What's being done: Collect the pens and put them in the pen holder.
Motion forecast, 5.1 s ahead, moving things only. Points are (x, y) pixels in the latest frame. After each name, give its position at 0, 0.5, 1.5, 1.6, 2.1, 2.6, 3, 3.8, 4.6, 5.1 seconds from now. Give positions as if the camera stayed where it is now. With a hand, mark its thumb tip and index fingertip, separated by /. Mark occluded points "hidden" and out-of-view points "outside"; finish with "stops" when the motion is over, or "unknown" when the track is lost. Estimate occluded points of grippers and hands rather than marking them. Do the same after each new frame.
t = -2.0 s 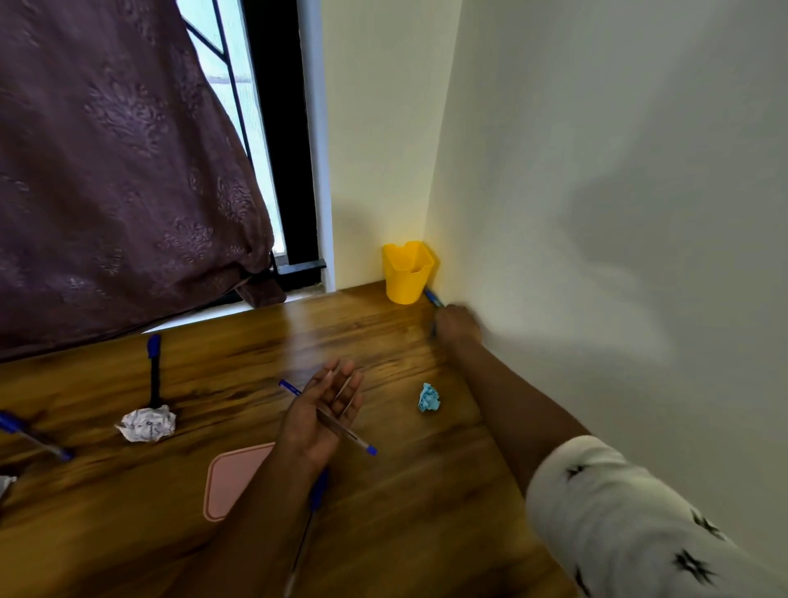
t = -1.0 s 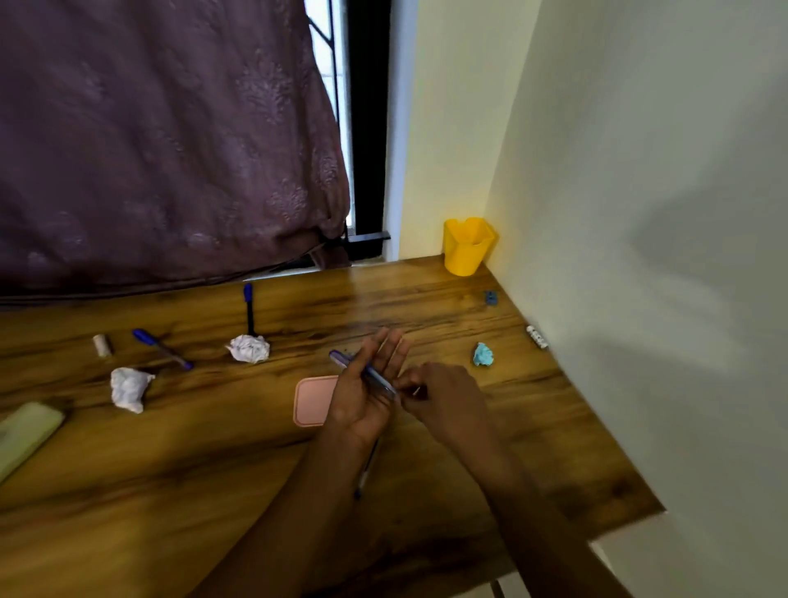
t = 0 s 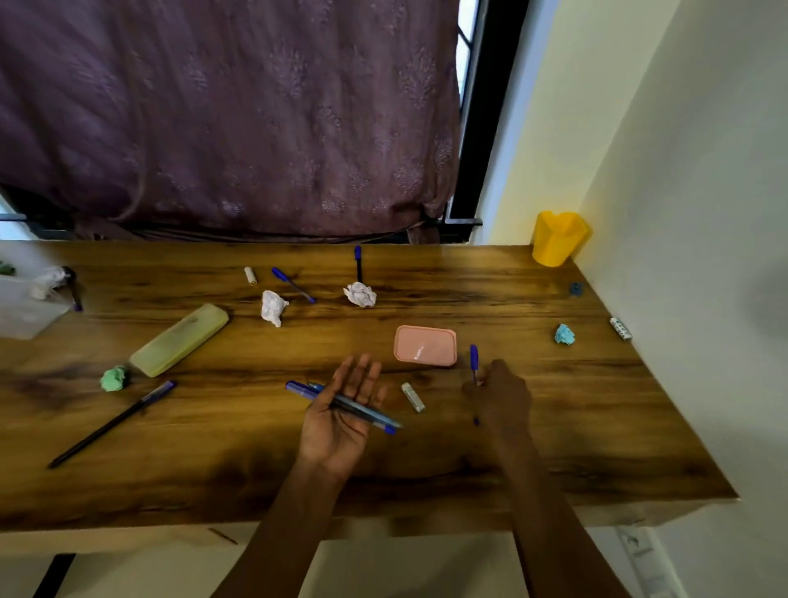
clear pen with blue ends: (341, 407) (227, 375) (212, 298) (220, 302) (223, 312) (196, 316) (189, 314) (88, 329) outside outside
light blue pen: (355, 406) (220, 372) (212, 291) (221, 296) (223, 306) (195, 310) (189, 308) (96, 325) outside hidden
blue-capped ballpoint pen: (475, 380) (225, 358) (223, 289) (231, 293) (236, 305) (207, 305) (200, 304) hidden hidden hidden
black pen with blue cap: (358, 264) (358, 264) (358, 262) (351, 250) (230, 289) (214, 300) (208, 300) (114, 315) outside hidden
clear pen with blue cap: (293, 285) (293, 285) (293, 285) (293, 285) (293, 285) (292, 282) (289, 272) (128, 315) (11, 419) hidden
long black pen: (113, 424) (113, 424) (113, 424) (113, 424) (113, 424) (113, 424) (113, 424) (113, 424) (111, 429) outside
left hand: (350, 367)/(364, 352) (222, 342)/(255, 331) (213, 269)/(244, 264) (226, 263)/(250, 265) (221, 280)/(248, 275) (201, 283)/(215, 269) (197, 282)/(205, 266) (98, 283)/(105, 279) outside outside
right hand: (468, 381)/(482, 371) (241, 368)/(242, 358) (355, 264)/(363, 267) (349, 254)/(360, 256) (243, 300)/(247, 295) (283, 271)/(287, 271) (284, 276)/(286, 276) (164, 289)/(156, 285) (101, 422)/(139, 410) outside

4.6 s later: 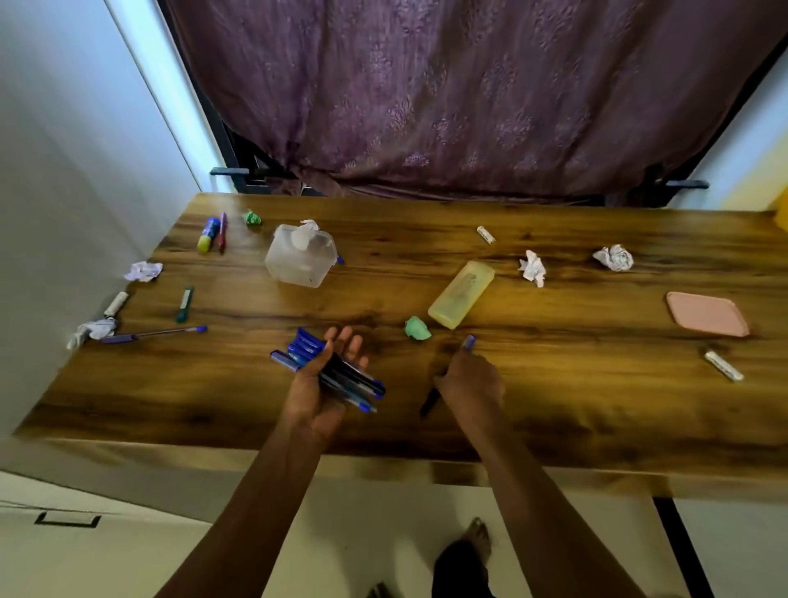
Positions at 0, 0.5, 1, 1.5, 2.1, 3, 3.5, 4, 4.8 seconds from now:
clear pen with blue ends: (320, 381) (311, 383) (267, 354) hidden hidden hidden hidden hidden hidden
long black pen: (447, 376) (341, 334) (273, 320) (254, 243) (242, 220) hidden hidden hidden hidden
clear pen with dark cap: (339, 259) (339, 259) (339, 259) (337, 250) (279, 197) (116, 363) (90, 374) hidden hidden
clear pen with gray-blue cap: (154, 334) (154, 334) (154, 334) (154, 334) (154, 334) (154, 334) (132, 324) (97, 343) (156, 310)
bunch of pens: hidden hidden hidden (253, 283) (249, 268) (111, 373) (71, 390) (64, 357) (128, 317)
left hand: (335, 344)/(341, 327) (319, 336)/(341, 325) (279, 311)/(285, 299) (253, 257)/(257, 248) (245, 243)/(246, 228) (104, 352)/(99, 340) (60, 358)/(70, 356) (46, 325)/(88, 311) (117, 295)/(119, 286)
right hand: (435, 369)/(454, 360) (369, 339)/(368, 326) (338, 273)/(336, 274) (316, 240)/(335, 231) (295, 204)/(295, 202) (164, 299)/(153, 301) (139, 323)/(135, 320) (97, 347)/(96, 343) (218, 231)/(228, 221)

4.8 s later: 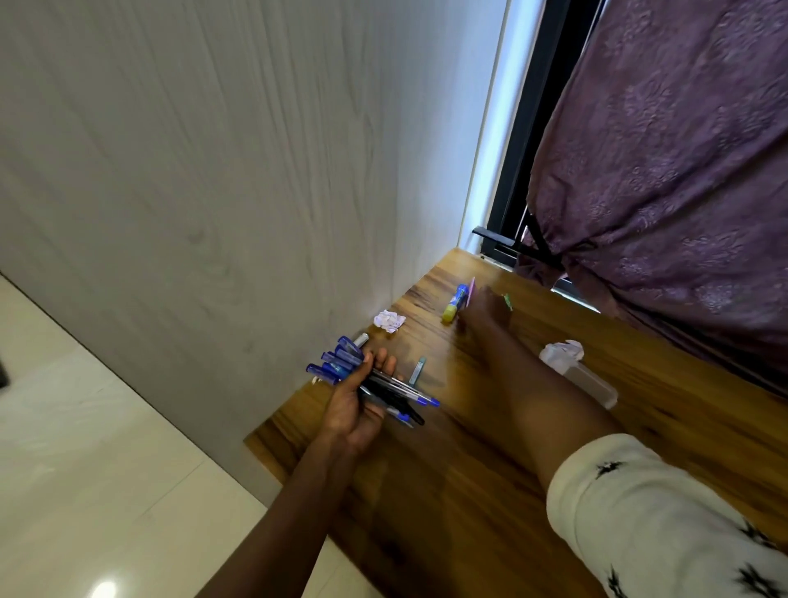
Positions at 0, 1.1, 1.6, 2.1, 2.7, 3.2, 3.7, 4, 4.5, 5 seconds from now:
red pen: (469, 300) (478, 368) (417, 420) (528, 467) outside hidden outside hidden hidden hidden
bunch of pens: (374, 387) (384, 431) (407, 455) (528, 500) outside outside outside outside outside outside
left hand: (376, 361)/(380, 349) (396, 399)/(408, 388) (421, 420)/(433, 410) (569, 494)/(577, 499) unknown
right hand: (468, 306)/(480, 298) (468, 300)/(467, 298) (383, 370)/(401, 370) (659, 534)/(619, 523) outside unknown

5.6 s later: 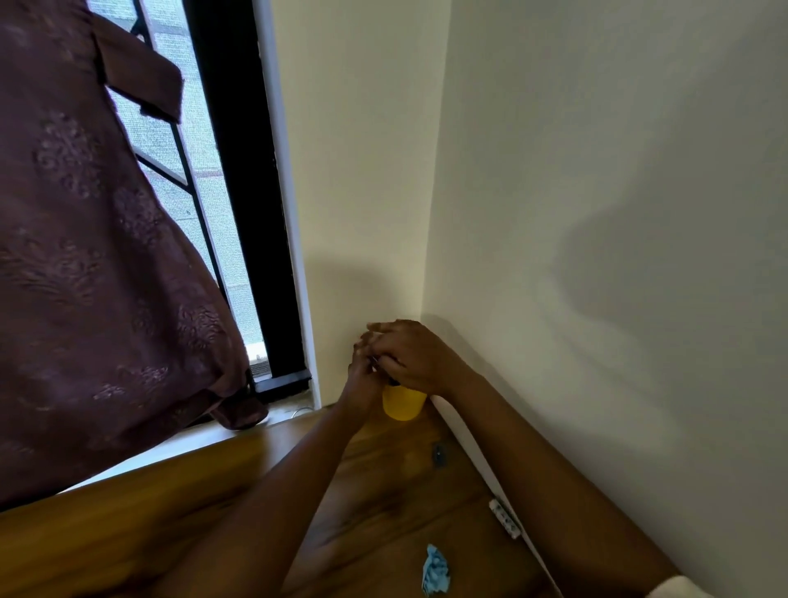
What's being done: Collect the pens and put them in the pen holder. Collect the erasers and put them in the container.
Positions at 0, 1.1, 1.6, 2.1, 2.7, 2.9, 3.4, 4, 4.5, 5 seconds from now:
white eraser: (505, 518) (505, 518) (505, 518) (505, 518) (505, 518) (505, 518) (505, 518) (505, 518) (495, 505) outside
left hand: (399, 359)/(389, 341) (376, 399)/(372, 389) (355, 453)/(328, 425) (344, 498)/(336, 475) outside outside outside outside outside outside
right hand: (377, 353)/(361, 354) (408, 364)/(412, 331) (405, 353)/(404, 322) (436, 517)/(422, 494) outside outside unknown

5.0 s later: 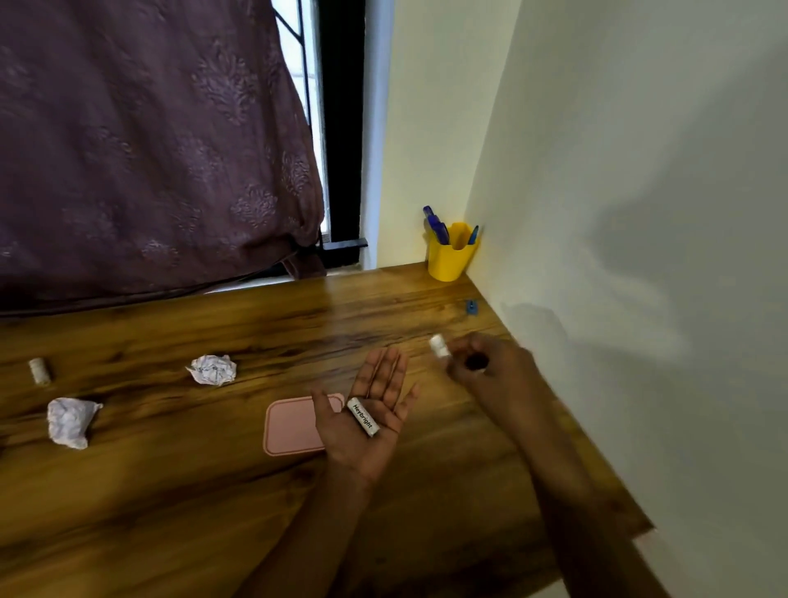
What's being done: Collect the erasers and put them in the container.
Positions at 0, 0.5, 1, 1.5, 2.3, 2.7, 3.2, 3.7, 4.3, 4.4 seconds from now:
white eraser: (362, 417) (141, 523) outside outside outside outside hidden hidden hidden hidden
white eraser: (441, 348) (153, 515) outside outside outside outside hidden hidden outside hidden
white eraser: (39, 371) (39, 371) (39, 371) outside outside outside hidden hidden hidden hidden
left hand: (320, 377)/(389, 354) (73, 480)/(186, 416) outside outside outside outside unknown
right hand: (442, 362)/(441, 351) (101, 558)/(112, 493) outside outside outside outside outside outside unknown

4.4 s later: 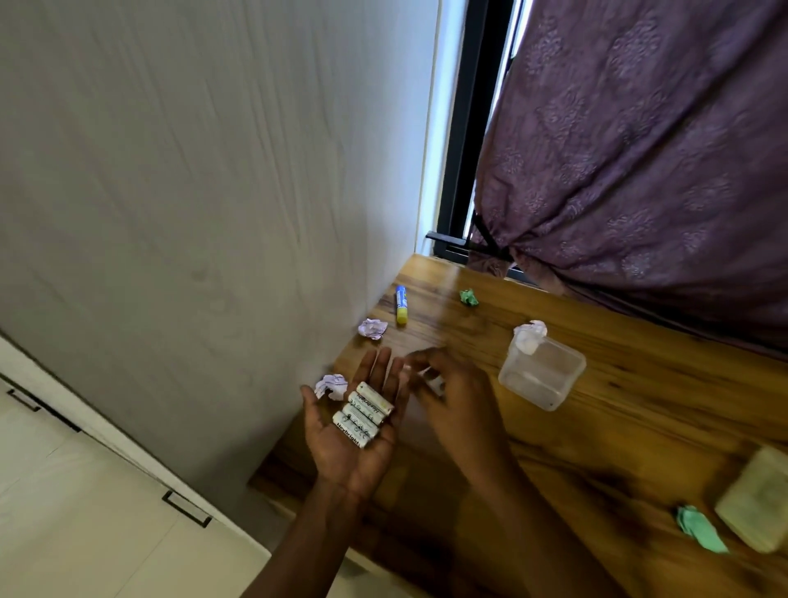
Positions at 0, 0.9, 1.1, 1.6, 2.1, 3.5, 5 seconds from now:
white eraser: (351, 430) (457, 408) (486, 414) (542, 424) (554, 427) (548, 416) (564, 407)
white eraser: (359, 420) (465, 402) (495, 408) (550, 418) (565, 423) (558, 411) (585, 403)
white eraser: (366, 408) (473, 392) (503, 399) (561, 411) (576, 415) (573, 403) hidden
white eraser: (374, 397) (479, 386) (508, 392) (567, 405) (619, 392) hidden hidden
clear plastic container: (542, 371) (574, 377) (639, 373) (661, 398) (681, 383) stops
left hand: (324, 372)/(385, 361) (442, 355)/(491, 356) (473, 361)/(520, 363) (537, 369)/(580, 376) (548, 366)/(597, 383) (534, 357)/(600, 376) (549, 351)/(613, 363)
right hand: (406, 375)/(403, 359) (597, 380)/(616, 372) (661, 403)/(683, 395) (674, 403)/(681, 367) (622, 412)/(605, 366) (580, 415)/(553, 368) (593, 418)/(565, 370)

